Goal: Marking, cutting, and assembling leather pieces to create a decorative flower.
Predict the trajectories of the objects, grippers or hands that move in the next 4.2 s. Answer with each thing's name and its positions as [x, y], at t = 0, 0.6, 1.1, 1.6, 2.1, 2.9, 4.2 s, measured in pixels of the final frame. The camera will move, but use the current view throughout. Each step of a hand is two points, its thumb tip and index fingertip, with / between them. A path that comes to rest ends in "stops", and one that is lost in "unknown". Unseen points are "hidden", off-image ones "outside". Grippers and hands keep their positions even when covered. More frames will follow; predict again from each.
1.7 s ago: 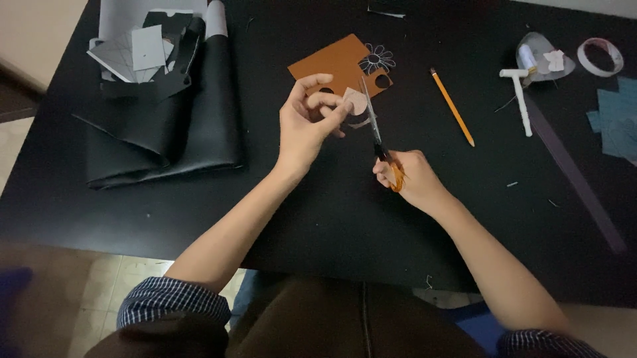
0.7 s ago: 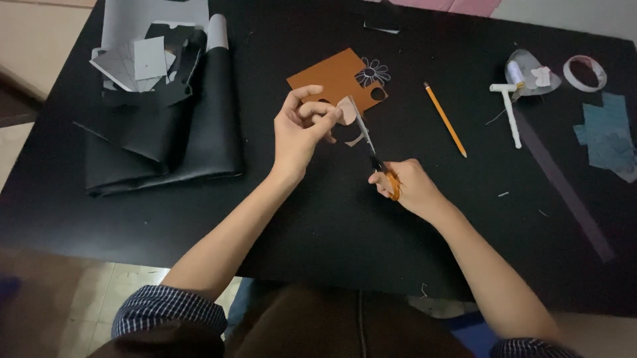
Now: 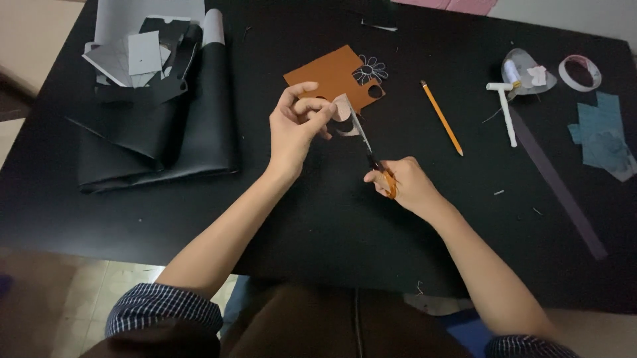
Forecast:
small round leather piece: [341, 108] [336, 109] [340, 106] [350, 120] [348, 118] [345, 116] [340, 112]
left hand: [332, 108]/[316, 85] [328, 105]/[310, 82] [336, 110]/[337, 107] [349, 126]/[350, 120] [346, 124]/[348, 120] [343, 122]/[345, 117] [336, 116]/[336, 113]

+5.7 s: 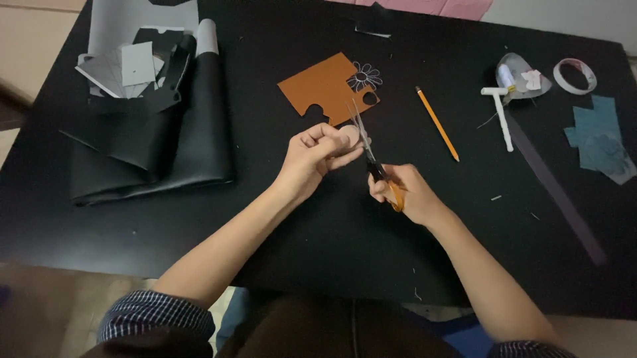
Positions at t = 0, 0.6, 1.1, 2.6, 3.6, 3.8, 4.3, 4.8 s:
small round leather piece: [348, 136] [348, 134] [347, 134] [344, 131] [341, 129] [341, 128] [331, 123] [327, 121]
left hand: [344, 140]/[344, 140] [343, 138]/[344, 137] [344, 139]/[344, 138] [339, 134]/[341, 133] [337, 129]/[338, 130] [336, 128]/[337, 130] [330, 123]/[329, 122] [330, 123]/[331, 120]
right hand: [361, 185]/[373, 197] [361, 184]/[376, 198] [359, 185]/[376, 198] [366, 182]/[382, 197] [367, 182]/[384, 198] [367, 182]/[385, 197] [370, 182]/[386, 193] [371, 173]/[379, 183]

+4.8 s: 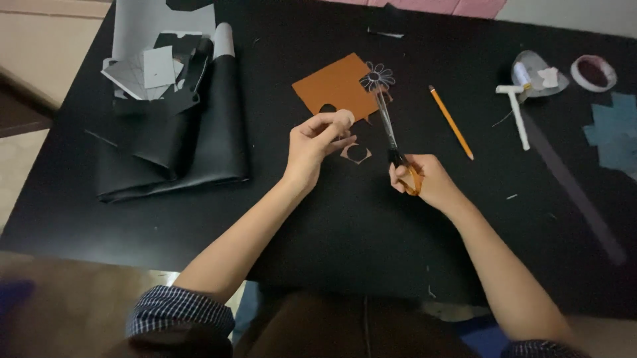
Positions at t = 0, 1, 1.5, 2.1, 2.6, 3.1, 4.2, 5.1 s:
orange-handled scissors: [393, 146] [425, 120] [426, 126] [419, 119] [419, 119] [419, 119] [419, 119] hidden
small round leather piece: [343, 119] [331, 99] [304, 110] [312, 100] [343, 117] [356, 120] hidden [359, 129]
leather scrap with round hole: [356, 153] [356, 153] [356, 153] [356, 145] [505, 109] [519, 147] stops
black leather flower with white outlines: [377, 77] [377, 77] [377, 77] [377, 77] [377, 77] [377, 77] [376, 72] [357, 129]
orange-brown leather sheet: [338, 88] [338, 88] [338, 88] [338, 88] [338, 88] [338, 88] [329, 93] [325, 90]
left hand: [347, 121]/[347, 119] [326, 101]/[329, 103] [309, 105]/[303, 117] [312, 99]/[315, 101] [342, 122]/[343, 108] [354, 127]/[355, 121] [333, 129]/[335, 102] [357, 123]/[356, 130]
right hand: [387, 170]/[396, 180] [433, 150]/[449, 129] [434, 146]/[448, 142] [358, 163]/[363, 161] [505, 131]/[499, 132] [359, 122]/[354, 128] [373, 74]/[387, 65] [366, 122]/[375, 100]

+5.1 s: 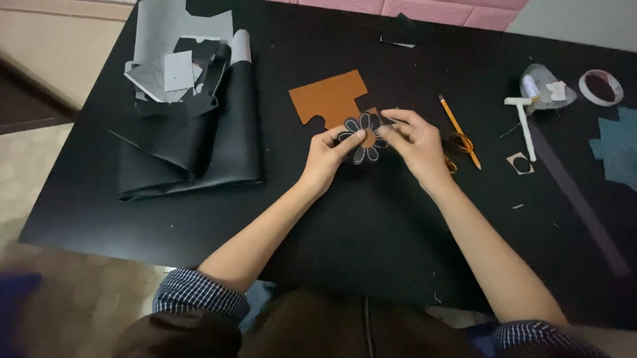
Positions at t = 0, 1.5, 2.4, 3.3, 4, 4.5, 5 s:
orange-handled scissors: hidden [427, 134] [453, 116] [374, 157] stops
small round leather piece: [367, 138] [363, 130] [345, 115] [360, 121] [359, 119] stops
left hand: [365, 132]/[364, 139] [362, 132]/[360, 122] [347, 118]/[345, 115] [358, 124]/[349, 107] [356, 124]/[347, 107] [355, 122]/[344, 109] [352, 122]/[339, 111]
right hand: [375, 132]/[383, 112] [437, 156]/[450, 141] [428, 137]/[436, 134] [362, 176]/[372, 188] stops

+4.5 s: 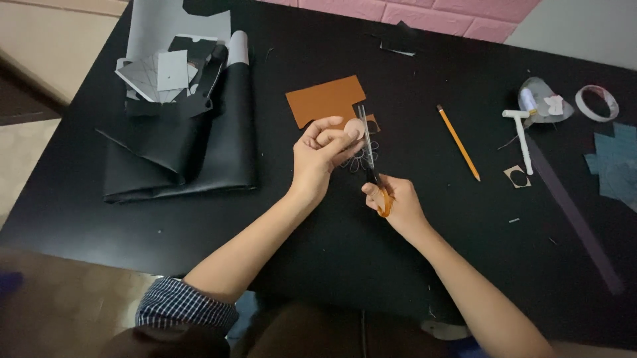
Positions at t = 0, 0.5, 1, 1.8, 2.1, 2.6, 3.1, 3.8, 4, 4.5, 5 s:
small round leather piece: [354, 129] [351, 129] [353, 130] [351, 130] [349, 130] [348, 130] [346, 127] [343, 126] [343, 124] stops
left hand: [353, 132]/[341, 118] [349, 132]/[336, 120] [348, 132]/[335, 120] [345, 133]/[333, 123] [344, 133]/[331, 124] [345, 132]/[330, 121] [342, 130]/[327, 120] [336, 126]/[322, 116] [335, 125]/[320, 116] [333, 122]/[318, 112] [330, 121]/[316, 110]
right hand: [360, 182]/[371, 202] [357, 182]/[370, 203] [356, 189]/[371, 203] [358, 190]/[374, 205] [359, 191]/[373, 206] [362, 190]/[374, 205] [360, 190]/[376, 207] [360, 193]/[381, 211] stops

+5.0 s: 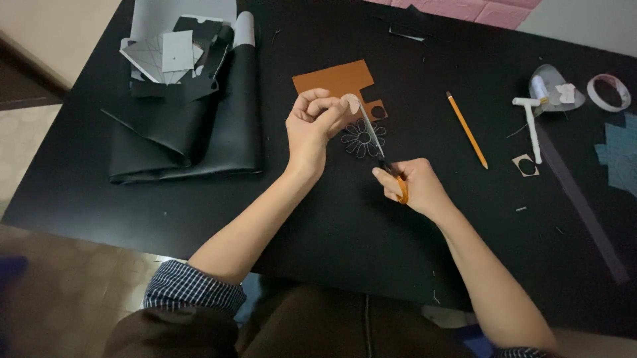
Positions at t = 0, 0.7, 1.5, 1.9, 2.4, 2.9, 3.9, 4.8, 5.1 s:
small round leather piece: [349, 104] [355, 100] [372, 120] [372, 120] [373, 122] [374, 122] [372, 120] stops
left hand: [340, 102]/[325, 92] [355, 107]/[356, 109] [372, 127]/[373, 129] [373, 128]/[373, 128] [373, 129]/[374, 129] [374, 131]/[375, 131] [371, 127]/[372, 126] [369, 122]/[370, 122] [367, 121]/[369, 121]
right hand: [372, 176]/[390, 195] [368, 171]/[386, 194] [376, 163]/[381, 180] [373, 162]/[381, 180] [371, 161]/[380, 181] [373, 161]/[381, 182] [374, 159]/[381, 183] stops

